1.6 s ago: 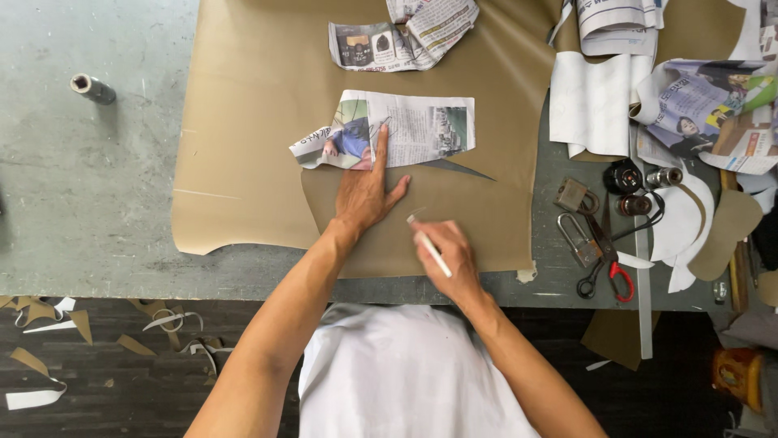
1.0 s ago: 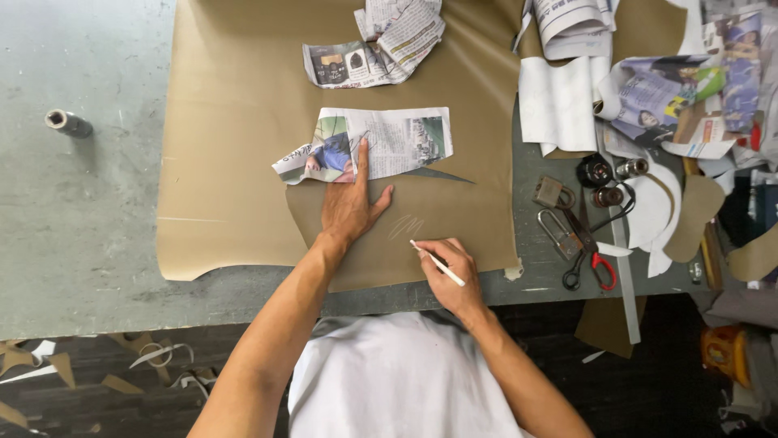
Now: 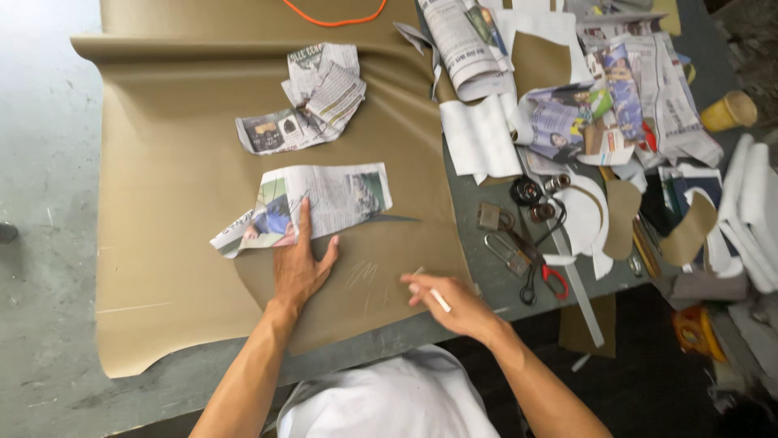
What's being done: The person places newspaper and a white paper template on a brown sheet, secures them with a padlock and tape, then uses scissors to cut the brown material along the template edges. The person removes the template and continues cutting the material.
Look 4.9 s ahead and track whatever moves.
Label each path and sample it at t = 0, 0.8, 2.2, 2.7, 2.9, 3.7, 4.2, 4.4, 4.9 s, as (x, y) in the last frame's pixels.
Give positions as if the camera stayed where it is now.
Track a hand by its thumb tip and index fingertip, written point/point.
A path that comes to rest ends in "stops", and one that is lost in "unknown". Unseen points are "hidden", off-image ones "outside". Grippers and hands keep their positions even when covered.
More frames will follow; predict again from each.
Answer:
white marking pencil: (438, 298) (682, 111) (533, 224) (487, 267) (529, 283) (499, 225) (469, 169) (328, 196) (427, 222)
flat newspaper pattern piece: (311, 204) (753, 50) hidden hidden hidden hidden hidden hidden hidden
crumpled newspaper piece: (309, 103) (309, 103) (309, 103) (309, 103) (309, 103) (330, 165) (205, 237) (136, 329) (371, 251)
brown cut panel with white backing (template): (359, 280) (359, 280) (359, 280) (372, 278) (403, 288) (632, 178) (487, 182) (381, 191) (314, 199)
left hand: (338, 239)/(303, 194) (719, 100)/(762, 34) (250, 249)/(226, 228) (235, 321)/(207, 295) (240, 339)/(211, 312) (369, 189)/(335, 147) (188, 247)/(175, 242) (116, 334)/(94, 329) (326, 240)/(320, 231)
right hand: (418, 287)/(408, 276) (653, 128)/(657, 116) (512, 228)/(509, 210) (454, 278)/(476, 252) (501, 287)/(507, 262) (675, 182)/(676, 155) (432, 157)/(437, 131) (302, 210)/(296, 174) (400, 225)/(392, 215)

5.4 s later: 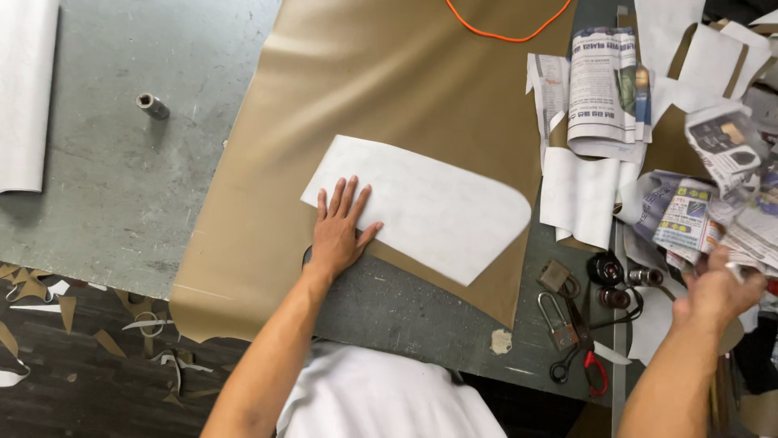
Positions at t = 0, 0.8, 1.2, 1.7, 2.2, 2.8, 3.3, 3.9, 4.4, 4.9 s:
white marking pencil: (735, 273) (486, 301) (509, 266) (516, 284) (512, 292) (571, 291) (578, 281) (561, 268) (503, 238) (548, 91)
crumpled newspaper piece: (717, 195) (669, 217) stops
dark brass padlock: (558, 279) (558, 279) (558, 279) (558, 279) (558, 279) (553, 277) (547, 272) (538, 263) (481, 231) (486, 235)
left hand: (381, 226)/(368, 187) (387, 248)/(376, 208) (387, 246)/(375, 208) (383, 246)/(380, 215) (372, 238)/(374, 211) (369, 235)/(365, 205) (367, 238)/(361, 208) (369, 238)/(359, 207) (369, 237)/(358, 207) (347, 178)/(342, 153)
right hand: (718, 253)/(756, 252) (462, 292)/(485, 266) (477, 257)/(501, 241) (480, 269)/(493, 270) (476, 276)/(487, 285) (536, 286)/(565, 268) (542, 278)/(565, 254) (528, 272)/(553, 242) (473, 245)/(492, 215) (511, 88)/(519, 74)

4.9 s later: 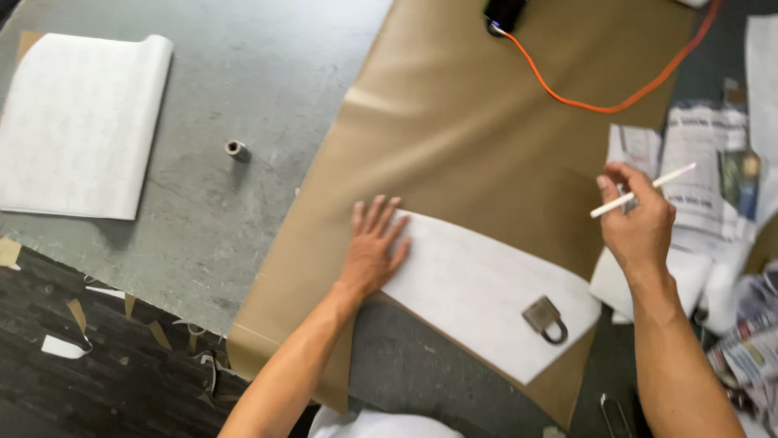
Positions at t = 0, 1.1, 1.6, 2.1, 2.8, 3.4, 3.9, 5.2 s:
white marking pencil: (642, 191) hidden (693, 257) outside outside (513, 280) (509, 77) (563, 255)
silver long-shackle padlock: (615, 416) (615, 416) (615, 416) (615, 416) (611, 423) (472, 283) stops
steel socket: (237, 151) (237, 151) (237, 151) (307, 186) (411, 239) stops
left hand: (406, 242)/(404, 216) (378, 103)/(375, 77) (358, 116)/(355, 93) unknown

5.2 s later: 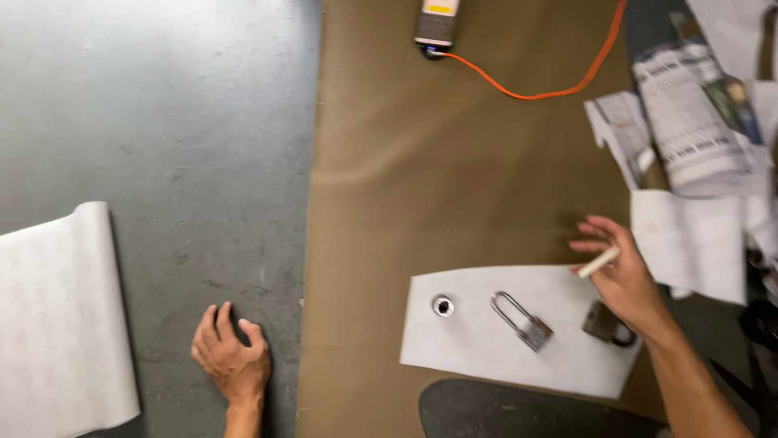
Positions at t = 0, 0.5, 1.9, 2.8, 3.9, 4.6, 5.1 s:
white marking pencil: (599, 262) (726, 362) (738, 362) stops
red and black scissors: (744, 389) (744, 389) (728, 398) outside outside (610, 432) (618, 415)
folded white-backed material offcut: (688, 243) (688, 243) (759, 234) (762, 286) stops
left hand: (243, 323)/(225, 307) (322, 299)/(312, 278) (702, 234)/(683, 197) (638, 347)/(646, 301) (620, 377)/(658, 310) (647, 354)/(655, 304) (629, 327)/(653, 303)
right hand: (586, 265)/(587, 218) (710, 391)/(695, 379) (722, 415)/(742, 391) outside outside outside (591, 437)/(595, 435)

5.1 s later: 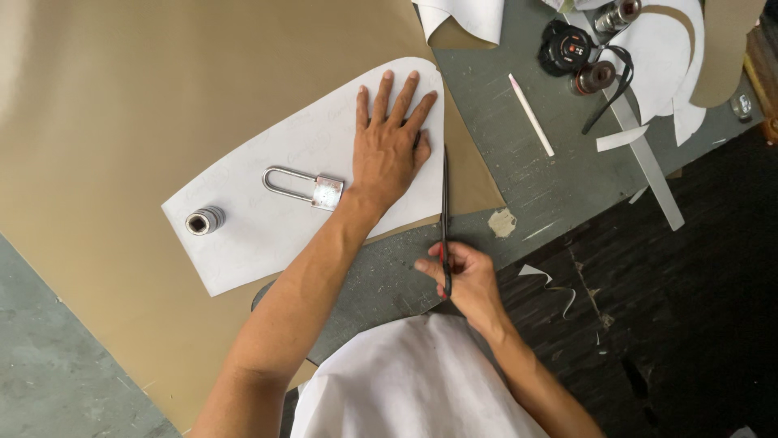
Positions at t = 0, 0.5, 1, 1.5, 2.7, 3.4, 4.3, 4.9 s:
red and black scissors: (445, 227) (447, 205) (447, 193) (451, 183) (473, 154) (514, 116) (511, 112) (460, 149)
left hand: (423, 134)/(433, 92) (415, 137)/(433, 92) (416, 138)/(432, 90) (418, 139)/(432, 87) (435, 112)/(434, 73) (440, 113)/(436, 73) (441, 113)/(437, 73) (430, 115)/(439, 76)
right hand: (419, 265)/(428, 258) (422, 243)/(432, 239) (421, 228)/(430, 229) (425, 216)/(433, 218) (461, 199)/(469, 194) (539, 159)/(531, 151) (528, 156)/(527, 150) (458, 180)/(455, 195)

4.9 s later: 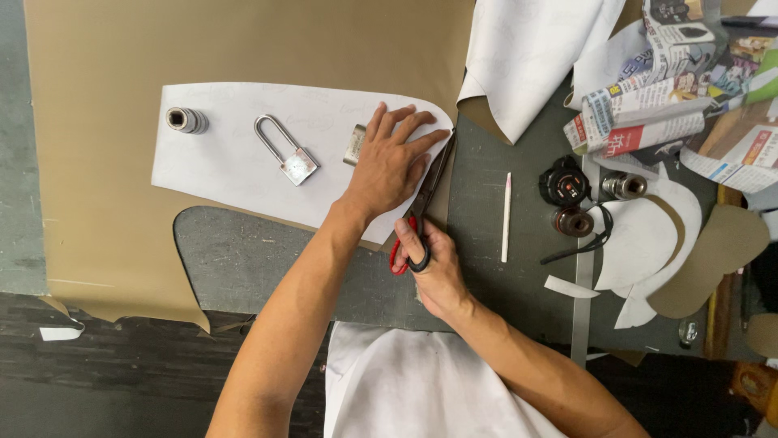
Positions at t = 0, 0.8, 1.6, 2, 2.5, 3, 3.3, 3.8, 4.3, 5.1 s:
red and black scissors: (423, 202) (442, 278) (438, 262) (435, 263) (416, 258) (384, 251) (370, 244) (328, 234) (293, 230) (242, 214)
left hand: (421, 159)/(446, 134) (368, 281)/(385, 275) (375, 248)/(387, 250) (375, 249)/(387, 249) (378, 251)/(388, 252) (380, 258)/(388, 261) (377, 265)/(385, 270) (369, 285)/(376, 290) (361, 307)/(365, 312) (366, 317)/(366, 324)
right hand: (403, 225)/(397, 237) (462, 327)/(460, 311) (462, 310)/(463, 286) (459, 311)/(461, 286) (441, 306)/(444, 281) (405, 297)/(411, 274) (390, 292)/(396, 271) (347, 281)/(358, 259) (304, 274)/(320, 255) (250, 261)/(271, 241)

